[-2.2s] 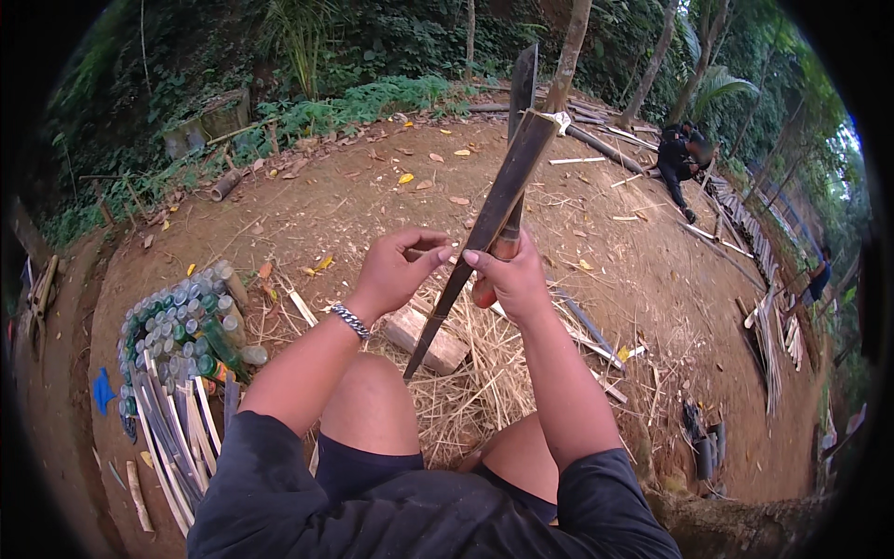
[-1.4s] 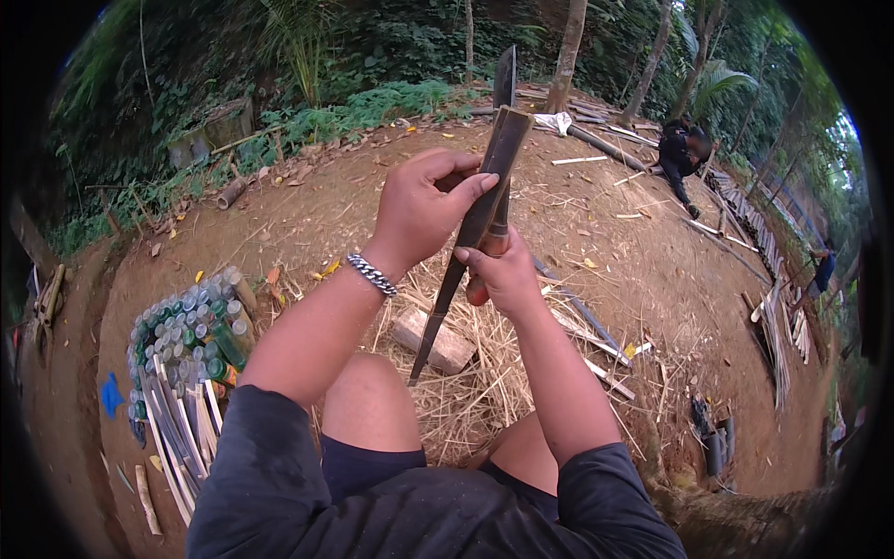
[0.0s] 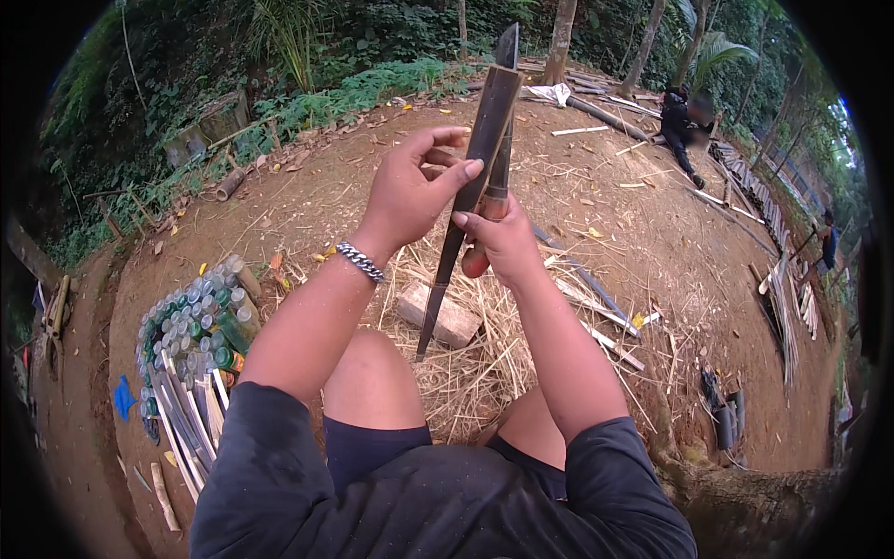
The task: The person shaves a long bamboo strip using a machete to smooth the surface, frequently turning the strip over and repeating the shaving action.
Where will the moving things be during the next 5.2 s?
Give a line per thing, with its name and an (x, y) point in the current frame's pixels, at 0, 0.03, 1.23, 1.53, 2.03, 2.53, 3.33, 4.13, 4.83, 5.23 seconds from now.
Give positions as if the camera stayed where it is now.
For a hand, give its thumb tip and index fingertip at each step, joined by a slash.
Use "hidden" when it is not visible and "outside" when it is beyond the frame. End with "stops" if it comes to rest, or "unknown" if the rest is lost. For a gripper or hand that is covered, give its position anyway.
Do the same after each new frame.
machete with reddish wooden handle: (501, 168) (503, 171) (557, 300) (543, 304) (537, 314) (635, 295) (608, 297) (575, 376) (578, 381) (606, 371)
dark brown bamboo strip: (465, 207) (466, 209) (251, 172) (289, 260) (293, 272) (315, 301) stops
bamboo strip with dark grey skin and pale inside: (590, 282) (590, 282) (590, 282) (590, 282) (590, 282) (590, 282) (590, 282) (590, 282) (552, 267) (536, 196)
left hand: (473, 162)/(464, 137) (476, 170)/(469, 144) (133, 158)/(149, 148) (229, 311)/(244, 300) (266, 325)/(283, 324) (358, 348)/(354, 356) (459, 362)/(458, 358) (510, 262)/(510, 260) (503, 259)/(510, 256) (489, 176)/(494, 173)
right hand: (457, 216)/(470, 204) (459, 216)/(470, 203) (528, 327)/(539, 331) (519, 336)/(526, 337) (511, 345)/(524, 346) (609, 316)/(616, 316) (616, 314)/(617, 315) (584, 395)/(586, 397) (564, 403)/(577, 400) (582, 388)/(592, 390)

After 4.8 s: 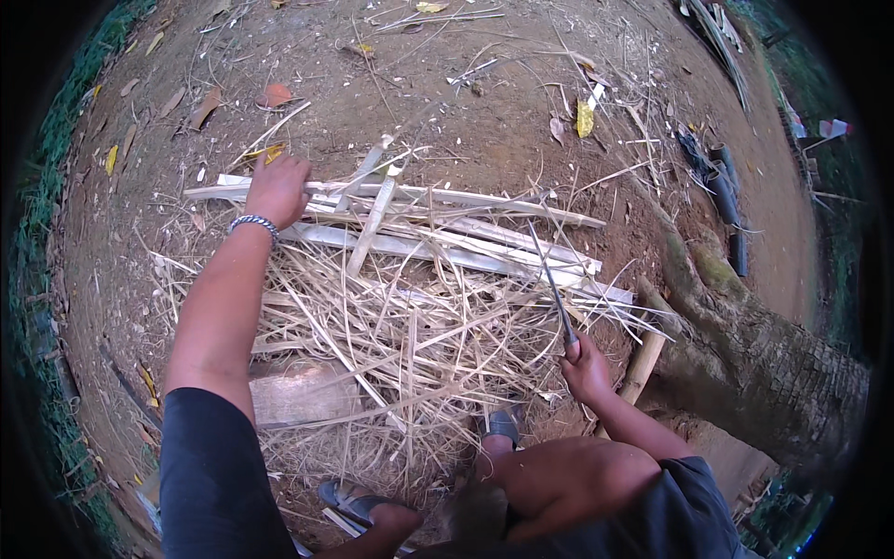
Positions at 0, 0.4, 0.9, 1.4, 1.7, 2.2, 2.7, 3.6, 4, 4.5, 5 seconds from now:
machete with reddish wooden handle: (559, 300) (601, 278) (770, 272) outside outside outside outside (404, 440) (401, 471) (328, 498) (307, 425)
bamboo strip with dark grey skin and pale inside: (398, 193) (168, 151) hidden hidden outside hidden hidden hidden hidden hidden hidden
left hand: (297, 193)/(304, 173) (78, 199)/(81, 173) (193, 541)/(181, 534) outside outside outside unknown
right hand: (558, 360)/(572, 335) (575, 326)/(590, 315) (676, 352)/(697, 316) outside outside outside outside (399, 460)/(406, 460) (401, 488)/(413, 485) (363, 514)/(358, 488) (337, 448)/(338, 430)

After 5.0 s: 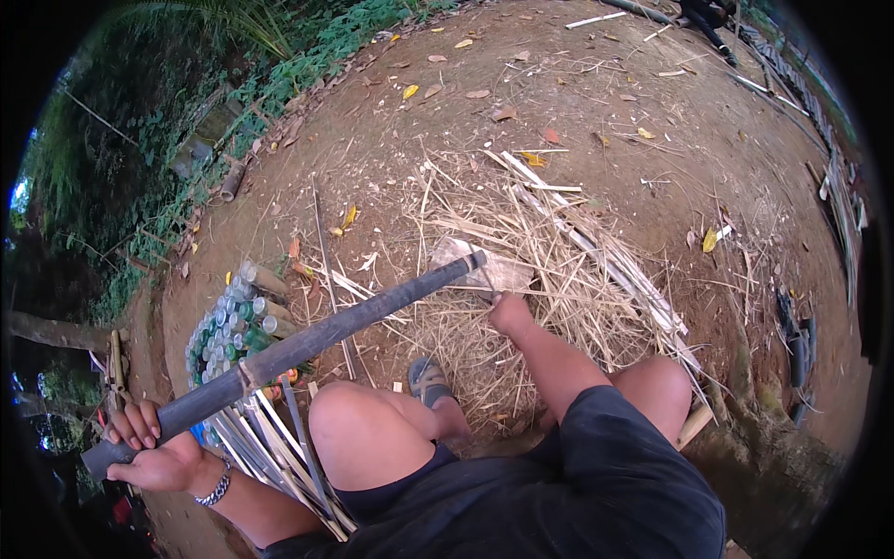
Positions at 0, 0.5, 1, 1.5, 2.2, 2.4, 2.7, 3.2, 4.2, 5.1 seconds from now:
machete with reddish wooden handle: (485, 279) (482, 271) (454, 271) (467, 269) (461, 275) (468, 285) (471, 274) (479, 280) (371, 339) (340, 428)
bamboo strip with dark grey skin and pale inside: (300, 347) (306, 343) (305, 347) (303, 341) (301, 345) (302, 348) (301, 343) (296, 352) (272, 470) (352, 549)
left hand: (104, 478)/(120, 440) (96, 467)/(115, 434) (96, 471)/(112, 438) (93, 463)/(111, 424) (98, 469)/(114, 430) (98, 471)/(113, 432) (98, 472)/(112, 432) (108, 484)/(118, 438) outside/(165, 536) outside
right hand: (491, 304)/(495, 300) (491, 287)/(495, 288) (486, 293)/(489, 293) (484, 301)/(486, 298) (483, 307)/(487, 305) (488, 304)/(491, 303) (484, 307)/(488, 304) (486, 309)/(489, 303) (426, 409)/(430, 390) (426, 485)/(422, 468)

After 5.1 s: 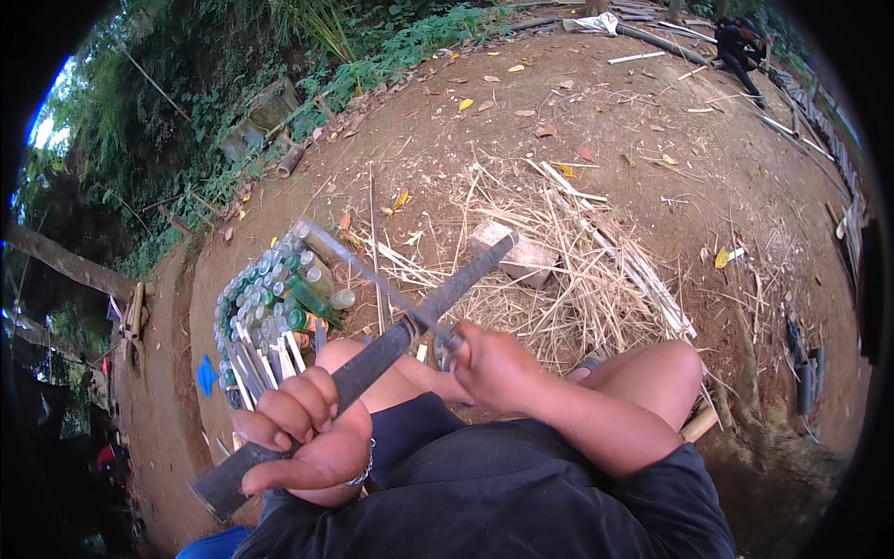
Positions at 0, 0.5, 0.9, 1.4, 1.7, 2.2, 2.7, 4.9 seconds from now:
machete with reddish wooden handle: (391, 293) (390, 301) (385, 316) (367, 326) (393, 297) (390, 291) (418, 273) (441, 226)
bamboo strip with dark grey skin and pale inside: (394, 340) (387, 344) (397, 336) (389, 329) (377, 325) (369, 316) (377, 316) (387, 239)
left hand: (247, 499)/(284, 440) (238, 495)/(277, 436) (241, 489)/(280, 429) (218, 455)/(263, 409) (211, 445)/(258, 398) (203, 439)/(242, 372) (213, 462)/(245, 377) (151, 324)/(213, 302)
right hand: (454, 363)/(454, 348) (452, 371)/(456, 356) (453, 387)/(455, 361) (442, 381)/(442, 362) (446, 378)/(451, 354) (442, 367)/(445, 345) (448, 357)/(455, 339) (477, 285)/(482, 273)

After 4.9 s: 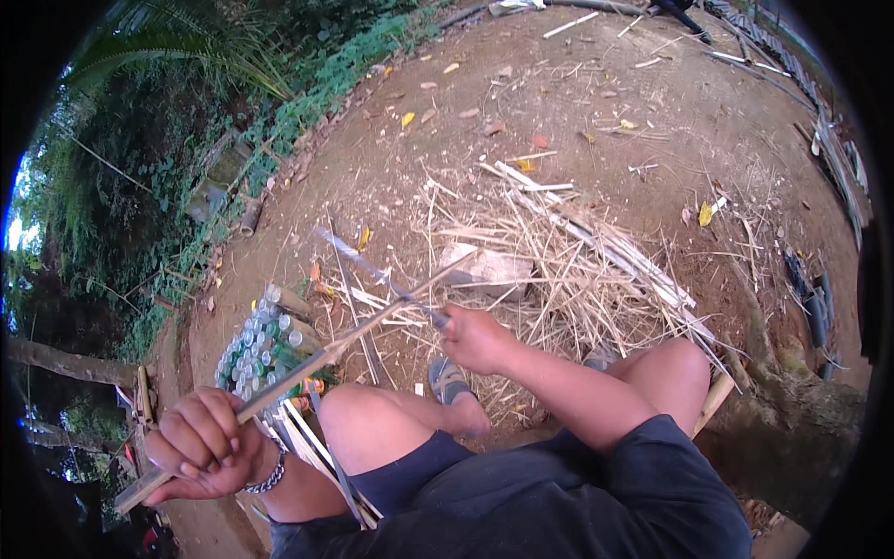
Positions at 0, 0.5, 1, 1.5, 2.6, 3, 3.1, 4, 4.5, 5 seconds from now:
machete with reddish wooden handle: (395, 288) (423, 290) (374, 318) (464, 266) (503, 273) (410, 267) (367, 277) (377, 283) (382, 289) (458, 260)
bamboo strip with dark grey skin and pale inside: (321, 358) (324, 341) (316, 332) (319, 294) (308, 272) (299, 284) (300, 293) (304, 315) (311, 299) (310, 291)
left hand: (150, 501)/(187, 466) (143, 485)/(180, 457) (123, 461)/(161, 439) (99, 374)/(132, 376) (71, 295)/(107, 293) (107, 362)/(130, 332) (104, 392)/(129, 355) (109, 419)/(133, 398) (96, 383)/(120, 367) (76, 359)/(117, 345)
right hand: (447, 340)/(450, 326) (465, 344)/(466, 335) (453, 346)/(452, 335) (487, 298)/(488, 293) (510, 293)/(515, 296) (442, 304)/(446, 297) (416, 322)/(418, 311) (432, 332)/(432, 326) (442, 325)/(443, 313) (478, 285)/(481, 285)

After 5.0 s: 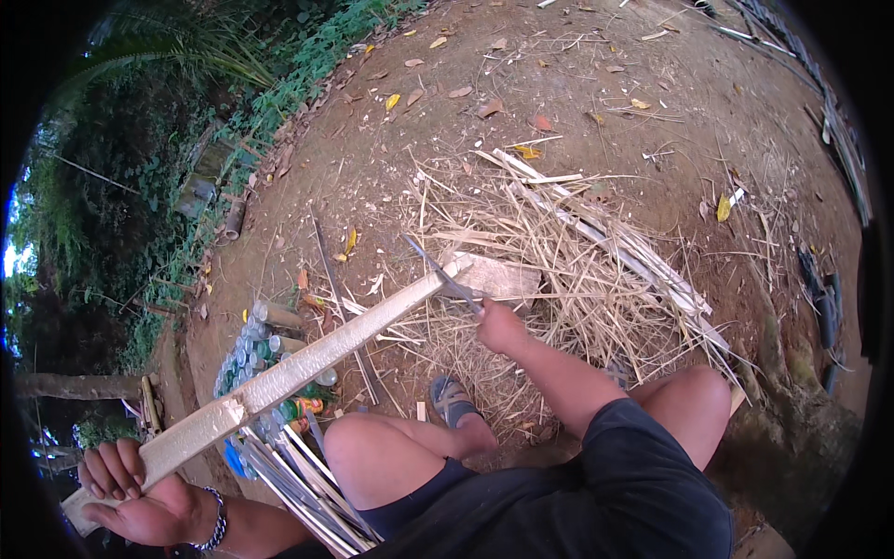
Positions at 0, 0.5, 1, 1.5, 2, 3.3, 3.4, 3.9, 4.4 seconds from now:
machete with reddish wooden handle: (453, 285) (394, 298) (391, 307) (481, 293) (362, 352) (496, 283) (485, 288) (345, 385) (390, 351)
bamboo strip with dark grey skin and pale inside: (279, 379) (284, 376) (279, 379) (274, 383) (294, 422) (285, 382) (284, 388) (283, 424) (280, 438)
right hand: (477, 314)/(481, 311) (446, 331)/(446, 324) (458, 328)/(458, 319) (484, 331)/(489, 330) (431, 384)/(431, 371) (501, 308)/(508, 310) (494, 318)/(500, 318) (416, 411)/(407, 394) (436, 393)/(438, 384)

